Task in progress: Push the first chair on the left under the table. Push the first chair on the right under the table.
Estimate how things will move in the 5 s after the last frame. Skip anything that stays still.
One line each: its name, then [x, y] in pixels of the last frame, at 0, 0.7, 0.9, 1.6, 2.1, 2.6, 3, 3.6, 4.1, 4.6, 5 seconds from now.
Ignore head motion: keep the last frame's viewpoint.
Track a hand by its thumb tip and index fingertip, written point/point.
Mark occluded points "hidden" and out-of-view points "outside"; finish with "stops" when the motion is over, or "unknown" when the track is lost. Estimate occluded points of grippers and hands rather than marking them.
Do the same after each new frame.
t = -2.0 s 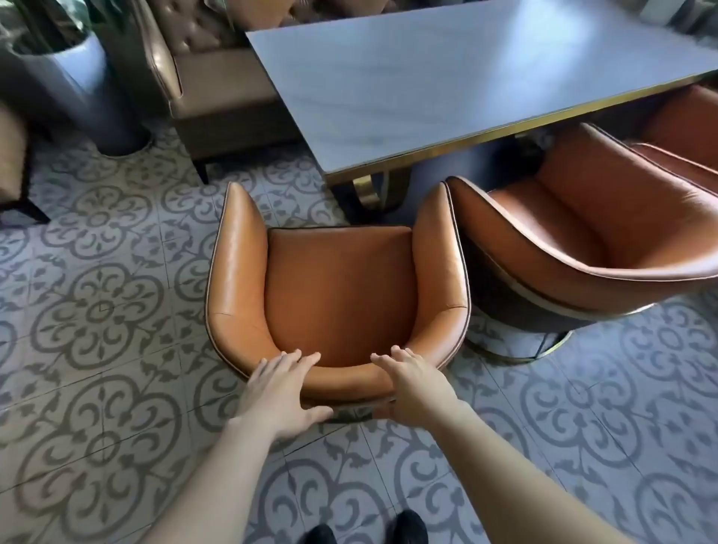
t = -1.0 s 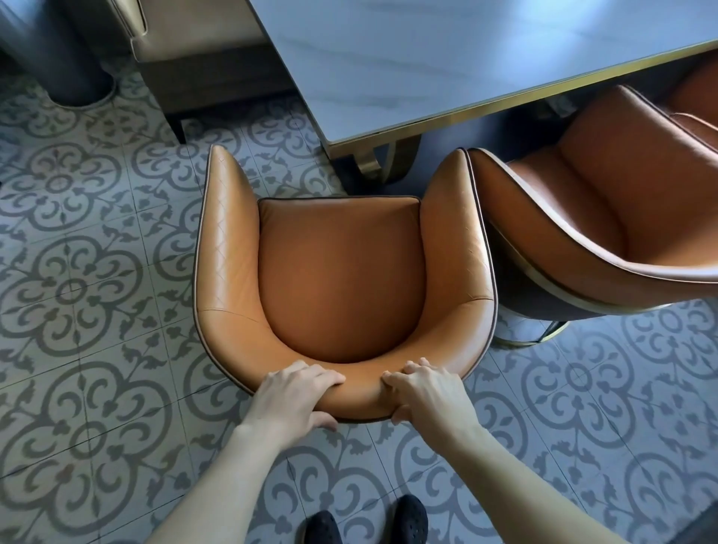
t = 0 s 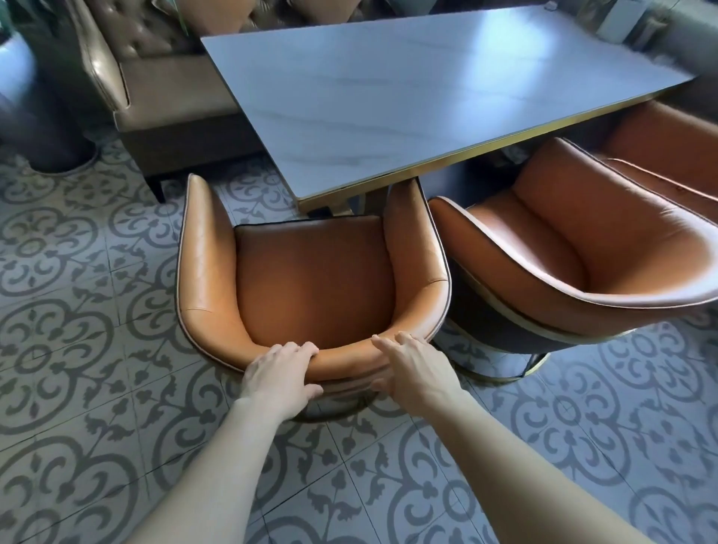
orange leather tub chair: [315, 292] [301, 302] stops
orange leather tub chair: [555, 247] [555, 247] [555, 247] [555, 247] [555, 247] [560, 259] [557, 261] [545, 259] [515, 231] [510, 224] [499, 222]
left hand: [325, 382]/[321, 345] outside/[664, 308] outside outside outside [717, 299]/[693, 271] [713, 302]/[696, 274] [685, 300]/[673, 267] [631, 250]/[623, 221] [660, 225]/[636, 204] outside
right hand: [374, 377]/[373, 328] outside outside outside outside outside/[706, 252] outside outside/[695, 258] [666, 235]/[642, 210] [674, 220]/[651, 196] outside

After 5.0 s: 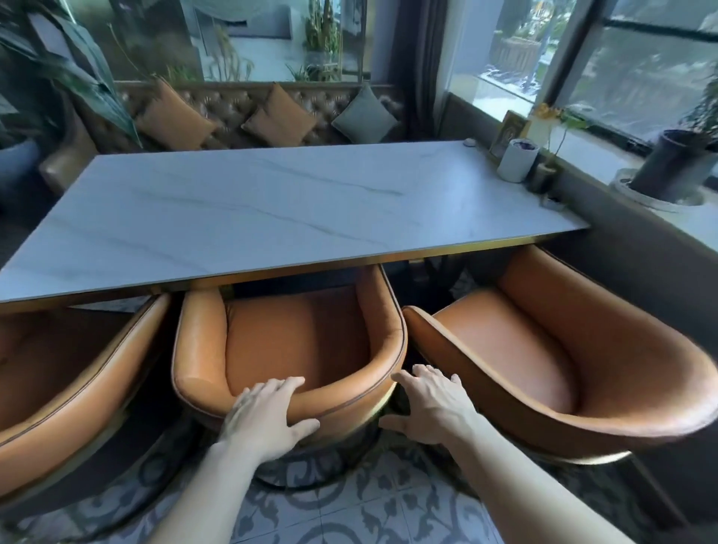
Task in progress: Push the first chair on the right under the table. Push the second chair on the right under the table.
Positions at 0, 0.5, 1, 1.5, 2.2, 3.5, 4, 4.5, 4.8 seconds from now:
orange leather tub chair: [544, 353] [544, 353] [544, 353] [544, 353] [544, 353] [535, 332] [515, 319] [508, 321] [508, 321]
left hand: [321, 416]/[305, 372] [513, 442]/[475, 371] outside/[689, 369] outside/[668, 357] outside/[664, 392] [637, 387]/[616, 357] [584, 364]/[571, 337] [563, 367]/[553, 341] [569, 365]/[555, 339]
right hand: [378, 418]/[393, 373] [557, 441]/[568, 386] outside outside outside/[688, 373] [670, 373]/[637, 341] [621, 357]/[597, 328] [605, 365]/[585, 334] [618, 363]/[589, 329]

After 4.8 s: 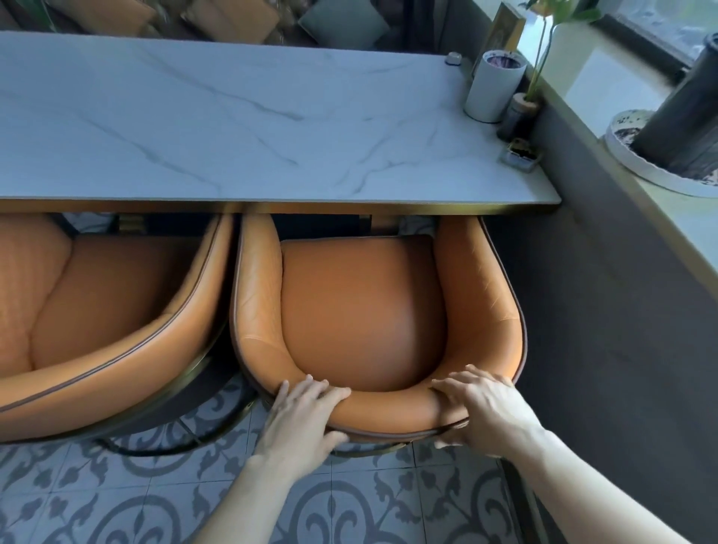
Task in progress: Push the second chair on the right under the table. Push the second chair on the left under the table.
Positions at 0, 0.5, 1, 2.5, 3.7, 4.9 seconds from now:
orange leather tub chair: [370, 322] [372, 322] [376, 325] [384, 311] stops
left hand: [349, 427]/[351, 378] [364, 433]/[366, 386] [356, 437]/[358, 389] [431, 450]/[399, 396] outside outside
right hand: [430, 443]/[430, 370] [444, 426]/[451, 382] [439, 438]/[443, 389] [500, 439]/[500, 384] outside/[97, 457] outside/[14, 362]

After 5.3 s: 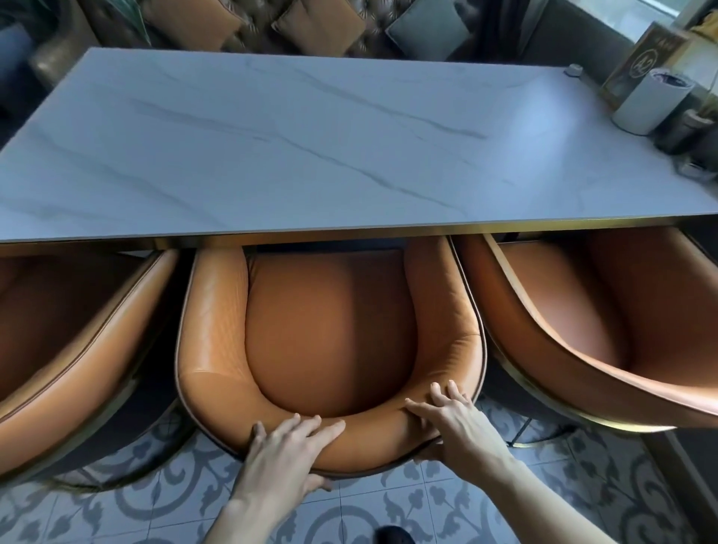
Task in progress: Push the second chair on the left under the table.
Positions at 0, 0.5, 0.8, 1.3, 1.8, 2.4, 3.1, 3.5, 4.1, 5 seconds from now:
orange leather tub chair: [62, 348] [62, 348] [62, 348] [62, 348] [62, 348] [62, 348] [62, 348] [42, 352] [52, 359] [60, 380]
orange leather tub chair: [330, 345] [334, 343] [333, 338] [342, 336] stops
left hand: [332, 475]/[342, 407] [337, 476]/[336, 413] [318, 476]/[299, 415] outside/[27, 465] outside outside outside outside outside outside
right hand: [417, 451]/[403, 392] [415, 457]/[407, 396] [393, 469]/[401, 401] outside/[231, 425] outside outside outside outside outside outside

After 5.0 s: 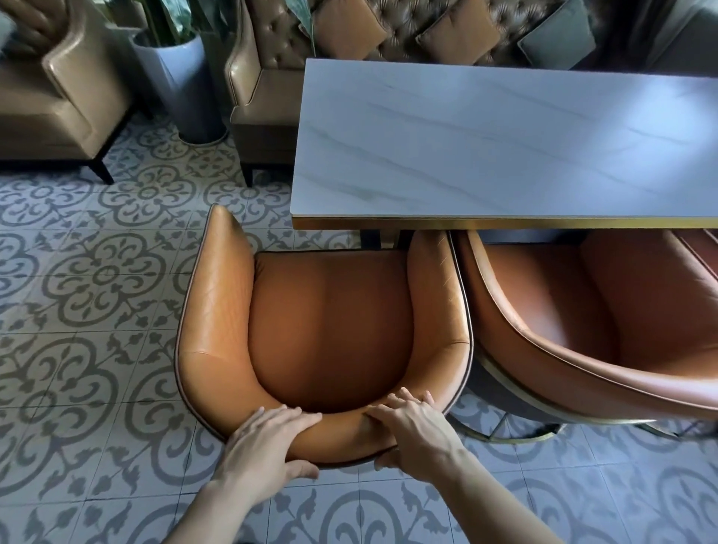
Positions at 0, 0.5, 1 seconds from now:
left hand: [326, 464]/[321, 401] [323, 468]/[322, 401] [307, 457]/[306, 391]
right hand: [377, 457]/[366, 399] [374, 454]/[364, 394] [361, 447]/[352, 389]

